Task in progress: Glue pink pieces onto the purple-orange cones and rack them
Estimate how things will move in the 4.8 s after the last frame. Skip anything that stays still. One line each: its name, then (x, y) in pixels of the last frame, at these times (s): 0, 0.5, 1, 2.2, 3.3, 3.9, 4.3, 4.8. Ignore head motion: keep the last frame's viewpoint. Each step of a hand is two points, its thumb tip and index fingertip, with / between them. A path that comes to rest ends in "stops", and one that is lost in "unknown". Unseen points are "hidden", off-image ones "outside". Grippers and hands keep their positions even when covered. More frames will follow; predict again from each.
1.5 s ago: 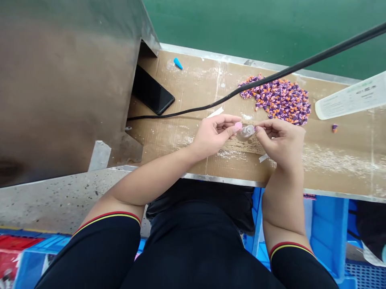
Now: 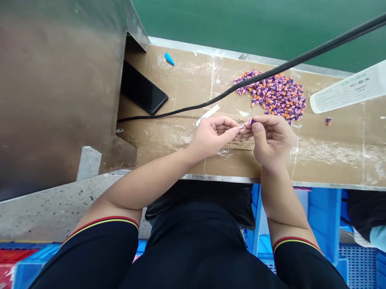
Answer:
purple-orange cone: (252, 122) (251, 134) (247, 135) (246, 136) (252, 137) (252, 139) (255, 144) (251, 153)
small pink piece: (241, 127) (241, 129) (244, 130) (245, 134) (251, 134) (250, 137) (254, 142) (249, 152)
left hand: (248, 133)/(240, 132) (249, 132)/(241, 128) (251, 134)/(242, 129) (252, 139)/(245, 136) (252, 145)/(253, 138) (241, 142)/(256, 140) (243, 146)/(261, 147) (237, 134)/(251, 133)
right hand: (253, 124)/(251, 120) (247, 139)/(250, 133) (245, 138)/(244, 137) (244, 139)/(243, 139) (250, 139)/(247, 138) (251, 140)/(247, 140) (251, 145)/(252, 146) (250, 152)/(246, 153)

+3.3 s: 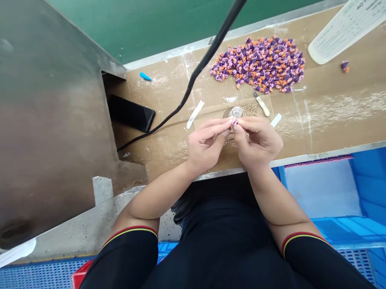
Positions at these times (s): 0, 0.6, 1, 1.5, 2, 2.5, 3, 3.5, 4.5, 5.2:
purple-orange cone: (235, 123) (236, 124) (239, 129) (245, 139) (249, 145) (325, 150) (341, 166) (327, 129) (323, 129) (295, 173)
small pink piece: (233, 120) (234, 123) (237, 128) (243, 139) (246, 146) (316, 148) (335, 165) (322, 130) (317, 130) hidden
left hand: (236, 131)/(237, 123) (228, 131)/(238, 124) (229, 135)/(243, 131) (219, 125)/(230, 120) (219, 127)/(230, 123) (221, 125)/(228, 118) (225, 122)/(225, 113) (220, 120)/(221, 112) (221, 121)/(223, 114) (222, 120)/(224, 110)
right hand: (235, 125)/(232, 125) (236, 126)/(233, 127) (237, 132)/(235, 132) (246, 137)/(242, 140) (250, 147)/(240, 141) (310, 150)/(311, 148) (335, 168)/(332, 164) (327, 128)/(319, 129) (320, 131)/(319, 129) (294, 176)/(293, 175)

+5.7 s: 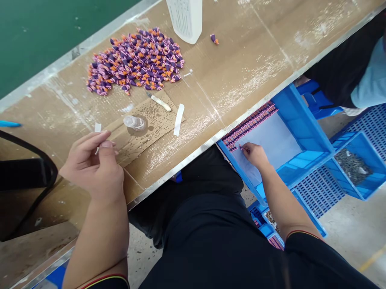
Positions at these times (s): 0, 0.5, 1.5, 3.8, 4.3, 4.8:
purple-orange cone: hidden hidden hidden (119, 118) (127, 125) (164, 124)
right hand: (244, 151)/(240, 149) (244, 150)/(240, 150) (241, 149)/(237, 149) (118, 121)/(126, 119) (128, 126)/(135, 129) (167, 126)/(170, 128)

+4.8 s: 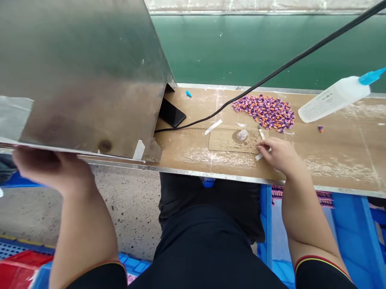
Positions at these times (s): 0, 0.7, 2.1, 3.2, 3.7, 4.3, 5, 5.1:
purple-orange cone: (258, 145) (243, 133) (242, 131) (249, 135) (239, 138) (236, 138) stops
small pink piece: hidden (229, 134) (230, 132) (222, 145) (229, 135) (229, 134) stops
left hand: (77, 130)/(78, 137) (235, 134)/(232, 134) (232, 132)/(232, 134) (219, 144)/(220, 145) (235, 133)/(228, 137) (233, 134)/(233, 136) stops
right hand: (260, 148)/(258, 150) (245, 132)/(242, 131) (244, 133)/(241, 132) (251, 137)/(249, 134) (242, 140)/(236, 136) (236, 140)/(234, 136) (234, 139)/(231, 135) (234, 138)/(231, 135)

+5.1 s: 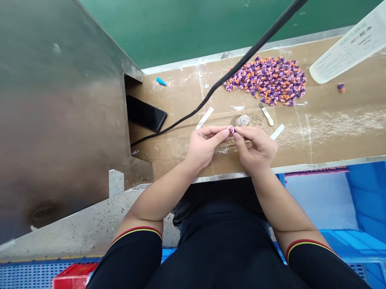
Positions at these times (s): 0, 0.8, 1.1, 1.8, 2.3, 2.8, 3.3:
purple-orange cone: (233, 129) (233, 132) (237, 129) (237, 127) (339, 155) (301, 183) (291, 180)
small pink piece: (231, 128) (231, 130) (235, 128) (235, 126) (332, 149) (299, 181) (288, 179)
left hand: (234, 131)/(230, 129) (233, 134)/(236, 131) (233, 138)/(240, 129) (235, 144)/(239, 124) (237, 141)/(234, 119) (239, 138)/(230, 117) (239, 137)/(226, 120)
right hand: (235, 132)/(229, 130) (234, 133)/(231, 133) (238, 132)/(234, 130) (239, 131)/(234, 129) (328, 151)/(331, 151) (297, 179)/(295, 182) (291, 181)/(288, 181)

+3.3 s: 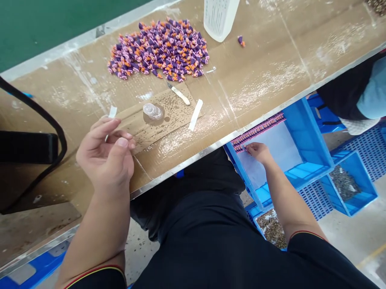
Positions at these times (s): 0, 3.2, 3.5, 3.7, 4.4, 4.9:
purple-orange cone: hidden (170, 76) (155, 75) (143, 93) (138, 105) (124, 128)
small pink piece: hidden hidden (78, 259) (125, 214) (119, 123) (121, 125)
right hand: (247, 149)/(245, 150) (170, 82)/(172, 81) (159, 79)/(158, 81) (145, 96)/(144, 97) (140, 108)/(143, 112) (123, 131)/(126, 127)

